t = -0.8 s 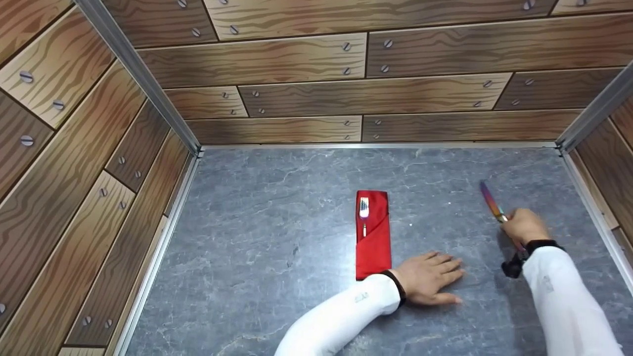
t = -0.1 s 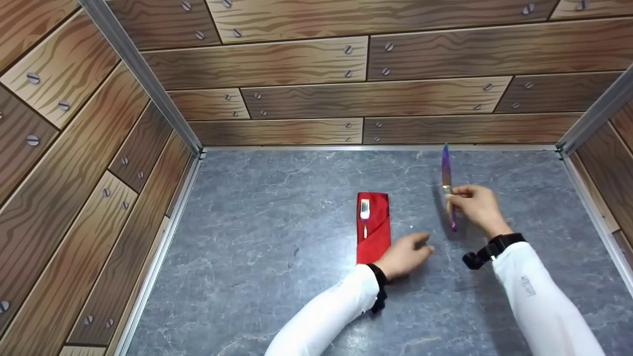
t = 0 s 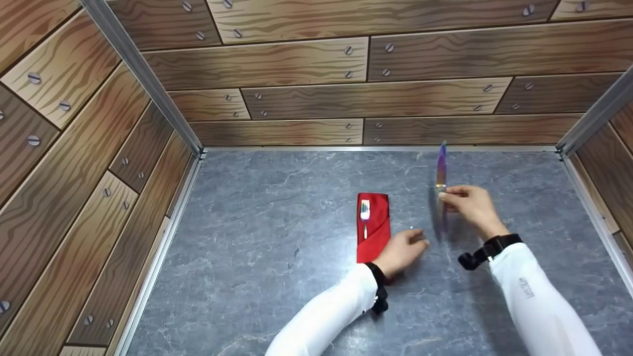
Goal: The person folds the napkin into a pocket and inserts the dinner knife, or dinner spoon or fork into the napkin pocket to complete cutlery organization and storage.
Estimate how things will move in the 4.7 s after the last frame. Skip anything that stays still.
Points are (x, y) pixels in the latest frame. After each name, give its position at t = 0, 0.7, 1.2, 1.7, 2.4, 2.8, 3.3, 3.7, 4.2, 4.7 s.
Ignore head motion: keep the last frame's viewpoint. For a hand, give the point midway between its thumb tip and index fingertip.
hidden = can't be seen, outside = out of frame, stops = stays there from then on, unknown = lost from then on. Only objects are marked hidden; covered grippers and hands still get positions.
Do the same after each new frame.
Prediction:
iridescent dinner knife: (441, 187) (412, 195) (403, 202) (400, 184) (384, 190) (377, 205) (378, 221) (378, 223) stops
left hand: (433, 239) (423, 241) (409, 248) (396, 301) (395, 305) unknown
right hand: (447, 198) (418, 204) (410, 207) (406, 192) (391, 197) (386, 211) (386, 227) stops

